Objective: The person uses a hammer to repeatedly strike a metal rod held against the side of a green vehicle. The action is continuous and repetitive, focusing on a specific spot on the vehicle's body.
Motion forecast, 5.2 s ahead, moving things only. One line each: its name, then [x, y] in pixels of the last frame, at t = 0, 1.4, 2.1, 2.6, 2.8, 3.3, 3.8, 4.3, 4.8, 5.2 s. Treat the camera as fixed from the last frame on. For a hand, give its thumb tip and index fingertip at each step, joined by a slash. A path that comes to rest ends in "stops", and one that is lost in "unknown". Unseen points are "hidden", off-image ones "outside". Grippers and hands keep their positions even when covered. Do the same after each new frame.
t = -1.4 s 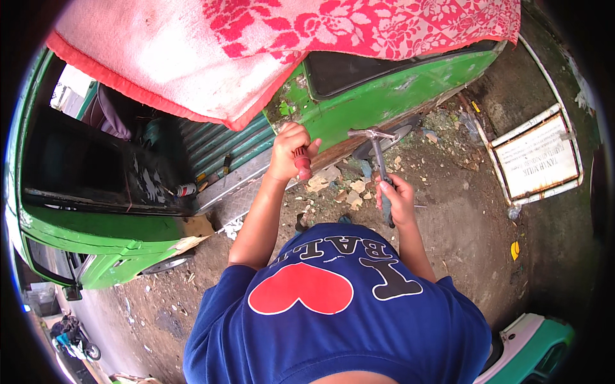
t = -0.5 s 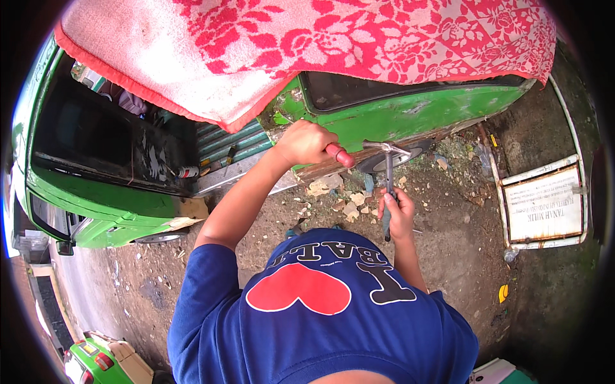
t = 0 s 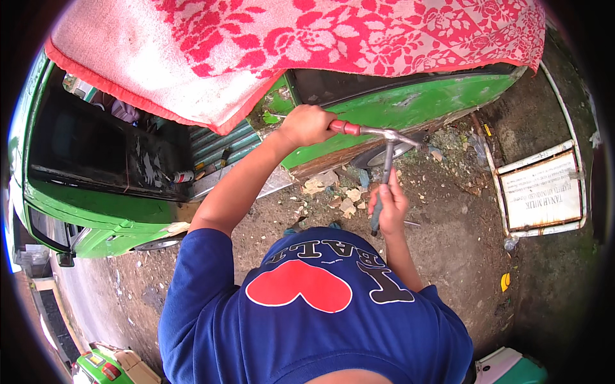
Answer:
metal hammer with grey grip: [385, 178] [396, 169] [388, 174] [413, 175] [401, 172] [383, 169] [408, 167] [404, 170] [385, 170] [411, 172]
left hand: [334, 133]/[326, 129] [336, 131]/[328, 129] [335, 129]/[328, 126] [336, 127]/[327, 124] [338, 124]/[329, 122] [330, 120]/[322, 118] [337, 132]/[328, 131] [334, 130]/[326, 128] stops
right hand: [389, 186]/[398, 163] [395, 175]/[399, 156] [390, 183]/[401, 160] [401, 181]/[411, 160] [401, 179]/[409, 159] [387, 174]/[394, 153] [405, 175]/[413, 154] [402, 178]/[412, 157] [386, 180]/[395, 157] [395, 180]/[405, 158]

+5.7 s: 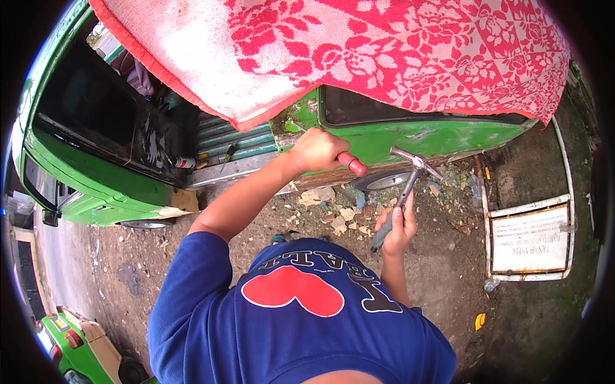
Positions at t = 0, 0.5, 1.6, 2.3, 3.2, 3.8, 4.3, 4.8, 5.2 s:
metal hammer with grey grip: [404, 199] [410, 198] [405, 174] [410, 191] [404, 204] [408, 199] [385, 194] [390, 194] [403, 199]
red-handled screwdriver: [333, 151] [330, 149] [320, 124] [321, 148] [324, 149] [333, 139] stops
left hand: [344, 158]/[335, 154] [340, 153]/[335, 150] [339, 126]/[327, 126] [338, 149]/[324, 147] [333, 154]/[326, 153] [346, 149]/[336, 146] [348, 143]/[340, 139] stops
right hand: [399, 208]/[408, 187] [405, 207]/[416, 187] [402, 199]/[412, 173] [403, 205]/[415, 180] [401, 216]/[408, 193] [400, 209]/[409, 187] [387, 202]/[396, 183] [390, 202]/[398, 181] [392, 205]/[400, 184]

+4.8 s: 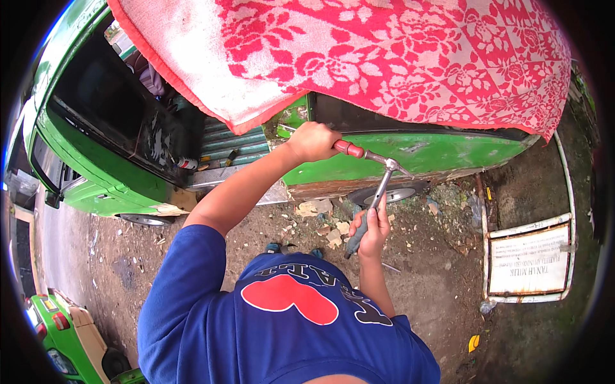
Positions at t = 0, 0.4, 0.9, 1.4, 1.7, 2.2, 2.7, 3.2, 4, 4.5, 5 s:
metal hammer with grey grip: [376, 203] [389, 209] [383, 205] [386, 210] [387, 211] [387, 212] [372, 215] [370, 222] [345, 237] [356, 220] [367, 218]
red-handled screwdriver: [325, 142] [322, 143] [314, 144] [322, 151] [322, 152] [320, 153] [324, 147] [328, 149] [331, 146] [328, 143] [326, 143]
left hand: [337, 151]/[329, 148] [338, 150]/[329, 148] [328, 150]/[320, 147] [329, 159]/[324, 155] [329, 159]/[324, 155] [328, 164]/[322, 159] [334, 159]/[325, 154] [340, 160]/[333, 156] [346, 158]/[339, 153] [343, 152]/[335, 147] [340, 150]/[334, 147]
right hand: [375, 210]/[385, 190] [376, 214]/[388, 194] [377, 212]/[388, 192] [383, 217]/[393, 199] [383, 220]/[395, 200] [382, 220]/[393, 200] [371, 225]/[384, 204] [365, 231]/[384, 215] [335, 241]/[362, 235] [352, 228]/[375, 214] [357, 221]/[373, 204]

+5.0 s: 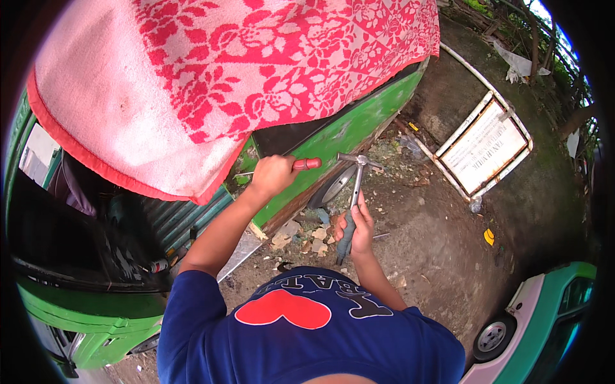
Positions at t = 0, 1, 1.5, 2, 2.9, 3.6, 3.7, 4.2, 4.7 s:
metal hammer with grey grip: [354, 202] [373, 192] [361, 196] [359, 199] [367, 198] [348, 199] [358, 195] [350, 201] [348, 197]
red-handled screwdriver: [283, 168] [281, 179] [286, 180] [285, 173] [285, 171] [282, 169] stops
left hand: [298, 167]/[290, 167] [292, 181]/[287, 180] [299, 184]/[289, 185] [297, 178]/[289, 179] [299, 173]/[292, 174] [297, 171]/[290, 173] [297, 172]/[289, 173] [297, 171]/[290, 172] [294, 174]/[287, 174]
right hand: [349, 208]/[349, 189] [374, 196]/[374, 179] [363, 201]/[361, 184] [363, 201]/[361, 185] [364, 203]/[363, 186] [354, 201]/[352, 184] [359, 199]/[358, 181] [352, 203]/[352, 187] [349, 201]/[348, 183]

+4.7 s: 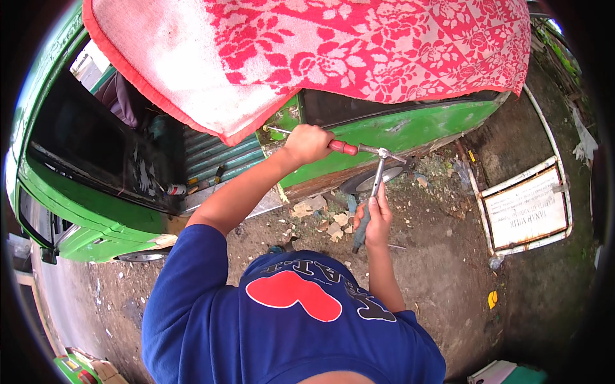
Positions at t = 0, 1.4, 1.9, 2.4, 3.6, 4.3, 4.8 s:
metal hammer with grey grip: [374, 194] [385, 198] [384, 201] [380, 203] [350, 181] [336, 174] [352, 176]
red-handled screwdriver: [317, 141] [312, 146] [308, 160] [298, 170] [266, 147] stops
left hand: [330, 149]/[323, 147] [324, 149]/[318, 148] [317, 163]/[315, 159] [312, 163]/[299, 169] [277, 140]/[265, 133] [277, 134]/[271, 128] [269, 133]/[260, 133]
right hand: [372, 198]/[380, 179] [383, 205]/[391, 185] [382, 205]/[389, 186] [378, 210]/[382, 191] [349, 189]/[351, 168] [334, 181]/[338, 161] unknown

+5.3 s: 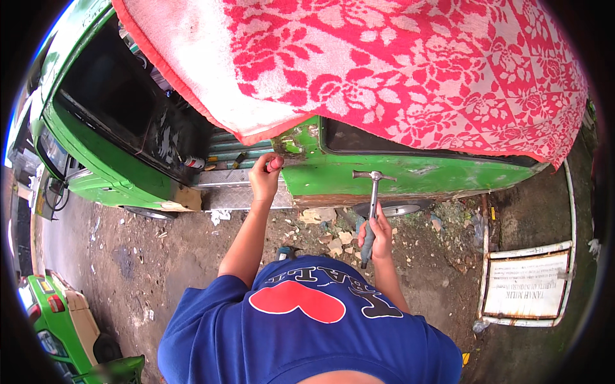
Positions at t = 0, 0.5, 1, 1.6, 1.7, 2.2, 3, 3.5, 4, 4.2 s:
metal hammer with grey grip: [372, 214] [372, 215] [372, 222] [374, 224] [374, 224] [367, 224] [353, 231] [347, 242] [333, 265] [357, 263]
red-handled screwdriver: [272, 165] [275, 151] [286, 168] [307, 179] [306, 182] [295, 187] [288, 189] [291, 190] [300, 174] [302, 163]
left hand: [280, 161]/[275, 154] [284, 147]/[275, 141] [295, 161]/[291, 153] [326, 180]/[310, 174] [326, 183]/[310, 176] [314, 188]/[297, 180] [306, 196]/[290, 184] [309, 190]/[290, 185] [317, 164]/[297, 168] [321, 156]/[301, 160]
right hand: [372, 218]/[375, 199] [372, 220]/[373, 200] [373, 226]/[374, 206] [374, 230]/[379, 210] [374, 231]/[379, 211] [366, 229]/[373, 210] [350, 236]/[361, 217] [342, 248]/[357, 228] [325, 275]/[339, 265] [344, 274]/[364, 257]

